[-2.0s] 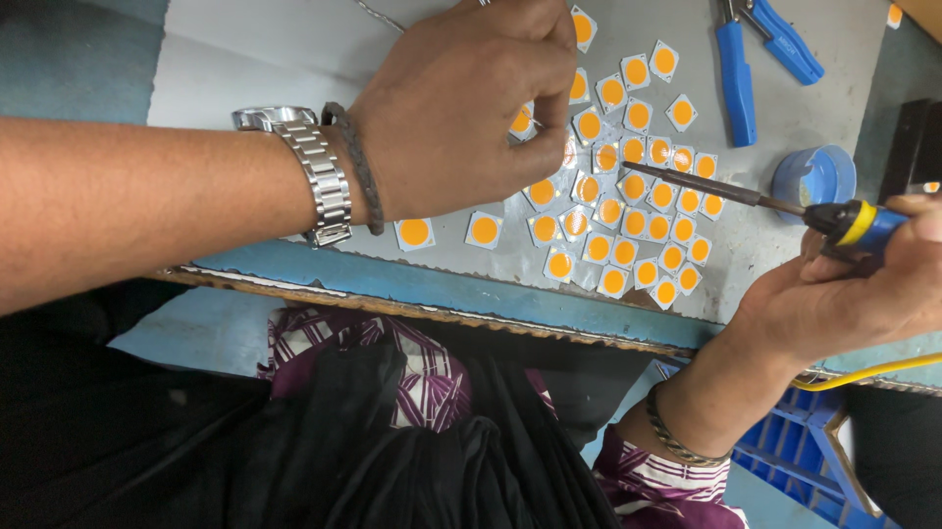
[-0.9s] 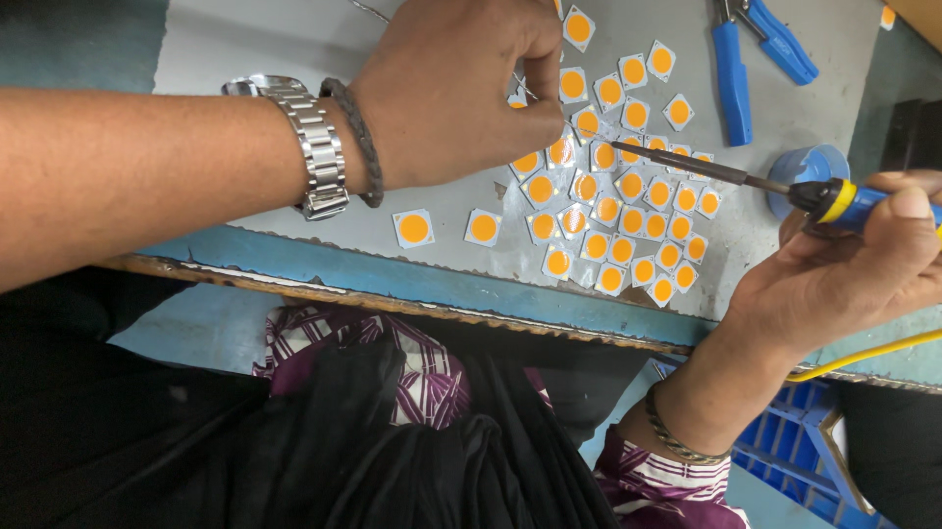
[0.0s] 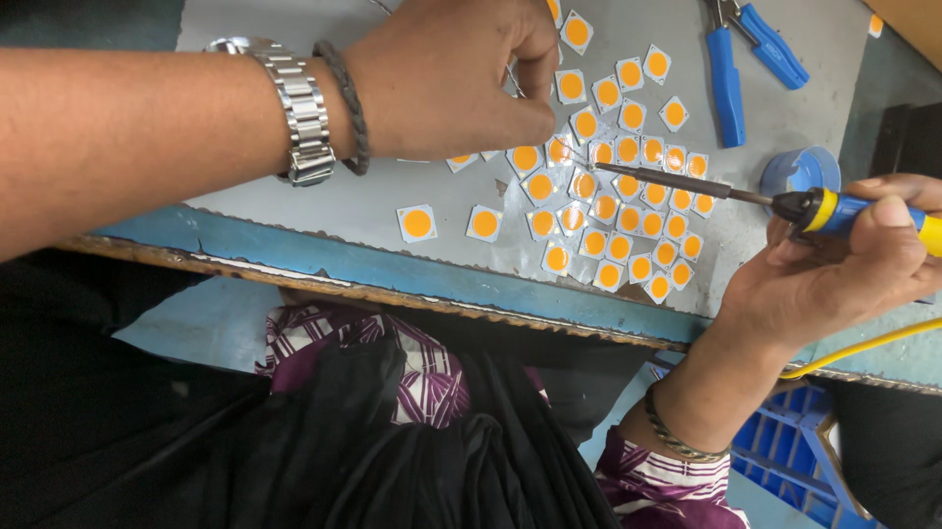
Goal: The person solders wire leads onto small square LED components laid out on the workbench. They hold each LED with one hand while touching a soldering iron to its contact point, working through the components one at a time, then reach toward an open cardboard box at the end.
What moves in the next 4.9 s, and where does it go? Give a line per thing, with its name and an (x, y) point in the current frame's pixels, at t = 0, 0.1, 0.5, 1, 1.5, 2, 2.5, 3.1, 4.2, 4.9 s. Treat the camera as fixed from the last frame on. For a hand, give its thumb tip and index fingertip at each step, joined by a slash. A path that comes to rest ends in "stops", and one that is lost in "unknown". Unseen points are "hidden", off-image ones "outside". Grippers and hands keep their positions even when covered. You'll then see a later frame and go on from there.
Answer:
blue and yellow soldering iron: (807, 209) (804, 208) (808, 213) (811, 232) (796, 227) (796, 225) (794, 224) (799, 283) (777, 270) (784, 268)
thin silver solder wire: (515, 81) (516, 82) (514, 75) (379, 43) (377, 42) (376, 39) (380, 41) hidden (395, 72) (393, 69)
left hand: (538, 127)/(513, 109) (537, 127)/(513, 109) (536, 119)/(514, 99) (534, 145)/(516, 140) (529, 147)/(510, 142) (529, 145)/(513, 138) (528, 148)/(514, 137) (560, 171)/(544, 164) (542, 180)/(527, 177) (540, 180)/(525, 173)
right hand: (891, 210)/(878, 214) (888, 211)/(879, 214) (901, 222)/(880, 219) (901, 253)/(861, 248) (886, 241)/(875, 233) (887, 232)/(882, 228) (884, 234)/(864, 229) (899, 306)/(866, 292) (861, 282)/(852, 287) (868, 283)/(844, 284)

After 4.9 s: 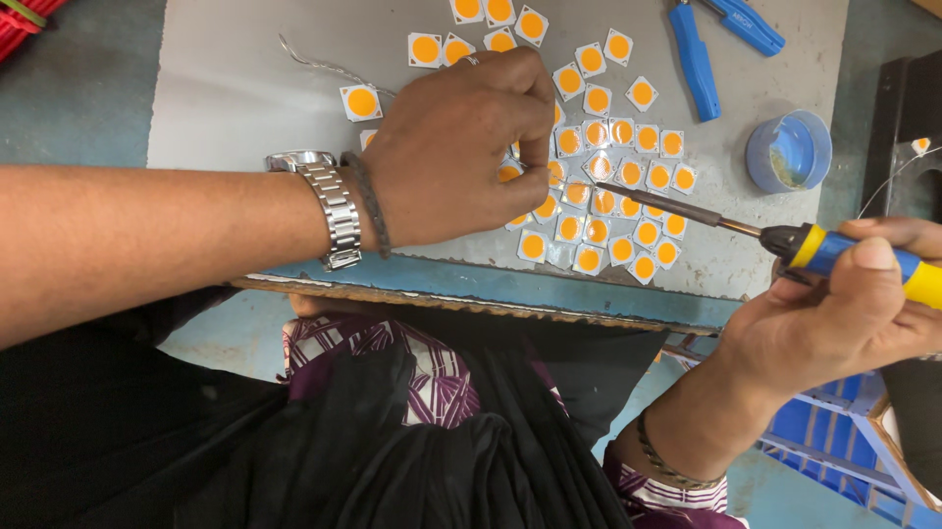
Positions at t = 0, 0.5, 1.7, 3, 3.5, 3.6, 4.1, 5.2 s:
blue and yellow soldering iron: (792, 244) (786, 241) (768, 251) (788, 270) (783, 271) (803, 278) (779, 263) (853, 263)
thin silver solder wire: (375, 87) (378, 88) (372, 74) (402, 99) (407, 94) (407, 89) (398, 68) hidden
left hand: (528, 178)/(513, 173) (532, 177)/(517, 173) (513, 184)/(497, 177) (540, 195)/(519, 196) (540, 194)/(521, 197) (543, 190)/(523, 191) (546, 174)/(526, 167) (357, 135)/(355, 135)
right hand: (881, 251)/(859, 255) (868, 249)/(870, 255) (845, 255)/(843, 258) (869, 279)/(871, 287) (871, 282)/(876, 283) (891, 286)/(879, 281) (866, 262)/(867, 270) (914, 318)/(878, 269)

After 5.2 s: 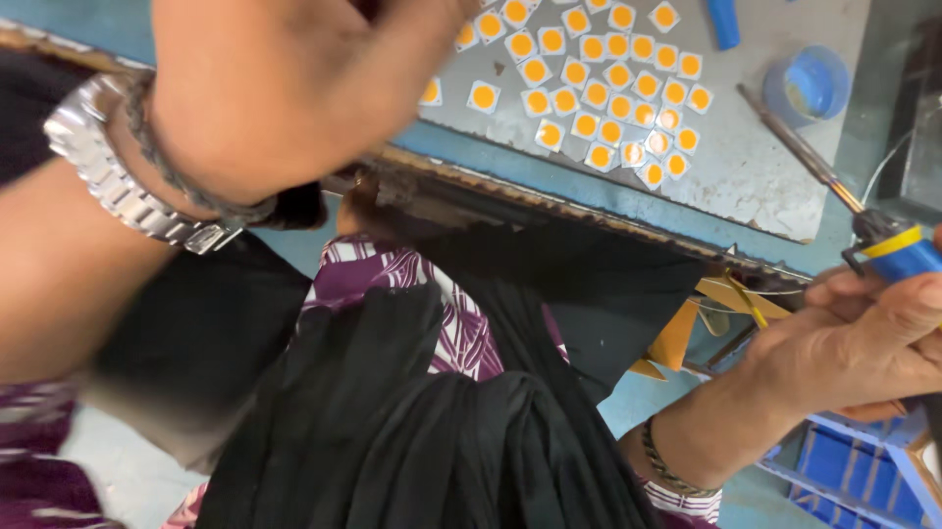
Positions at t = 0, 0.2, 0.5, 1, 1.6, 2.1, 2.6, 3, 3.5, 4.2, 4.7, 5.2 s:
blue and yellow soldering iron: (880, 235) (866, 234) (848, 239) (854, 239) (837, 274) (832, 259) (808, 242) (812, 239) (847, 246) (825, 242) (827, 253) (830, 249)
thin silver solder wire: hidden hidden (433, 76) hidden hidden (410, 133) (404, 141) (407, 141) (406, 131) (412, 131) (418, 135) (422, 136)
left hand: (411, 3)/(409, 14) (410, 16)/(405, 38) (469, 64)/(449, 72) (462, 71)/(447, 75) (518, 136)/(503, 136) (563, 172)/(545, 172) (568, 174)/(548, 177) (562, 174)/(547, 177) (556, 179)/(544, 177) (564, 183)/(552, 179) (571, 184)/(556, 177) (573, 185)/(558, 180)
right hand: (940, 285)/(909, 247) (877, 292)/(906, 258) (839, 281)/(894, 259) (839, 273)/(876, 264) (878, 327)/(878, 290) (891, 278)/(908, 278) (870, 246)/(885, 254) (874, 241)/(872, 247) (894, 249)/(893, 250) (889, 260)/(886, 253) (890, 268)/(889, 257) (895, 261)/(892, 246)

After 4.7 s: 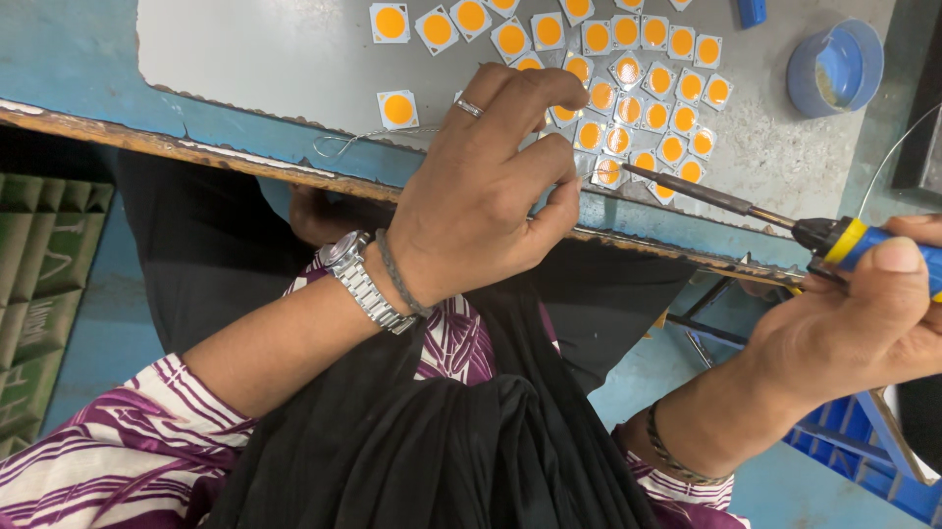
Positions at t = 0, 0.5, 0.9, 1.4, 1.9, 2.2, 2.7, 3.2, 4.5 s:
blue and yellow soldering iron: (829, 238) (831, 232) (827, 230) (834, 239) (865, 258) (827, 258) (804, 256) (801, 254) (793, 198)
thin silver solder wire: (386, 134) (390, 134) (391, 136) (371, 141) (375, 141) (374, 140) (378, 142) (382, 144) (372, 106)
left hand: (563, 180)/(547, 176) (565, 180)/(549, 177) (565, 180)/(549, 179) (542, 199)/(523, 201) (541, 202)/(521, 206) (539, 199)/(523, 202) (537, 199)/(524, 203) (549, 197)/(532, 197) (556, 147)/(541, 141)
right hand: (894, 257)/(890, 241) (899, 248)/(894, 229) (901, 254)/(891, 233) (900, 261)/(900, 244) (933, 289)/(898, 282) (893, 281)/(903, 266) (874, 272)/(873, 256) (876, 272)/(886, 260) (860, 200)/(871, 200)

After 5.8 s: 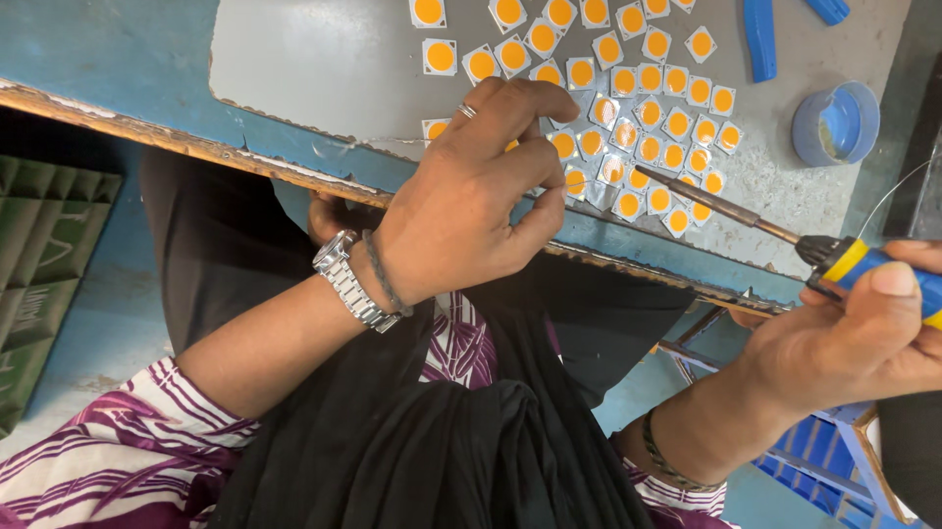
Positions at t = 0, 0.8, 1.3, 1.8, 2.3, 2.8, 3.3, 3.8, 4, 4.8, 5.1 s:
blue and yellow soldering iron: (829, 256) (791, 250) (791, 248) (814, 235) (798, 221) (793, 225) (774, 257) (752, 261) (752, 259) (762, 252) (762, 259)
thin silver solder wire: (397, 140) (397, 139) (399, 139) (404, 140) (410, 142) (410, 142) (377, 155) stops
left hand: (553, 192)/(540, 189) (553, 190)/(536, 194) (556, 192)/(534, 194) (564, 174)/(548, 171) (571, 172)/(551, 173) (565, 170)/(550, 167) (518, 215)/(501, 207) (523, 214)/(501, 214) (526, 216)/(503, 215) (524, 198)/(511, 196) (524, 199)/(512, 198)
right hand: (899, 275)/(893, 264) (854, 257)/(864, 260) (851, 261)/(852, 266) (880, 250)/(873, 248) (864, 233)/(853, 228) (855, 235)/(851, 228) (845, 278)/(854, 267) (809, 276)/(825, 266) (809, 271)/(822, 267) (823, 269)/(842, 258) (821, 274)/(836, 264)

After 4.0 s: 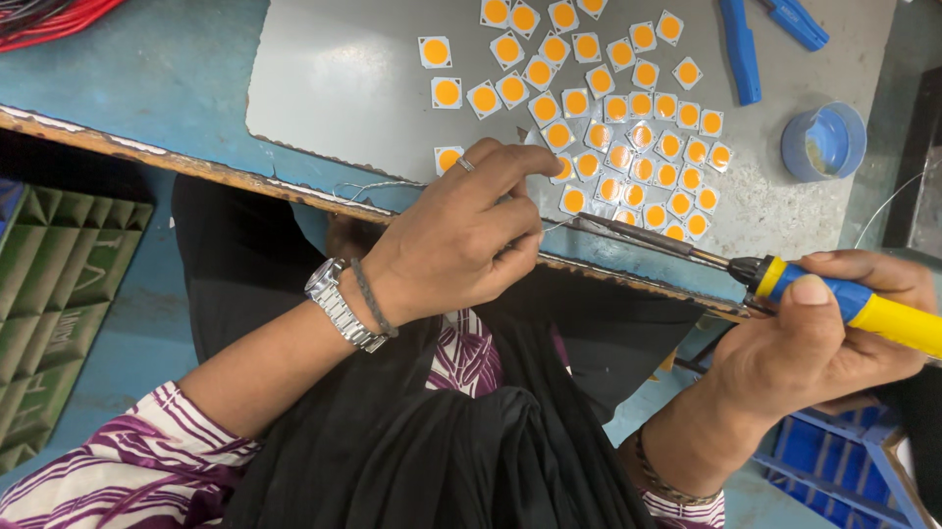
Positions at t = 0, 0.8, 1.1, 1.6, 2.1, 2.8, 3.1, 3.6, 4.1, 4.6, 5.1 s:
blue and yellow soldering iron: (757, 273) (765, 266) (766, 273) (791, 278) (769, 268) (780, 245) (772, 243) (796, 241) (788, 241) (790, 249) (821, 245)
left hand: (533, 234)/(511, 234) (530, 218)/(518, 217) (530, 219)/(519, 218) (535, 219)/(519, 217) (536, 219)/(519, 217) (539, 220)/(523, 218) stops
right hand: (812, 283)/(827, 280) (825, 281)/(846, 271) (823, 286)/(840, 277) (853, 289)/(872, 281) (830, 273)/(846, 274) (835, 254)/(846, 237) (831, 249)/(838, 242) (856, 252)/(856, 235) (852, 249)/(855, 234) (847, 260)/(854, 244) (882, 260)/(880, 238)

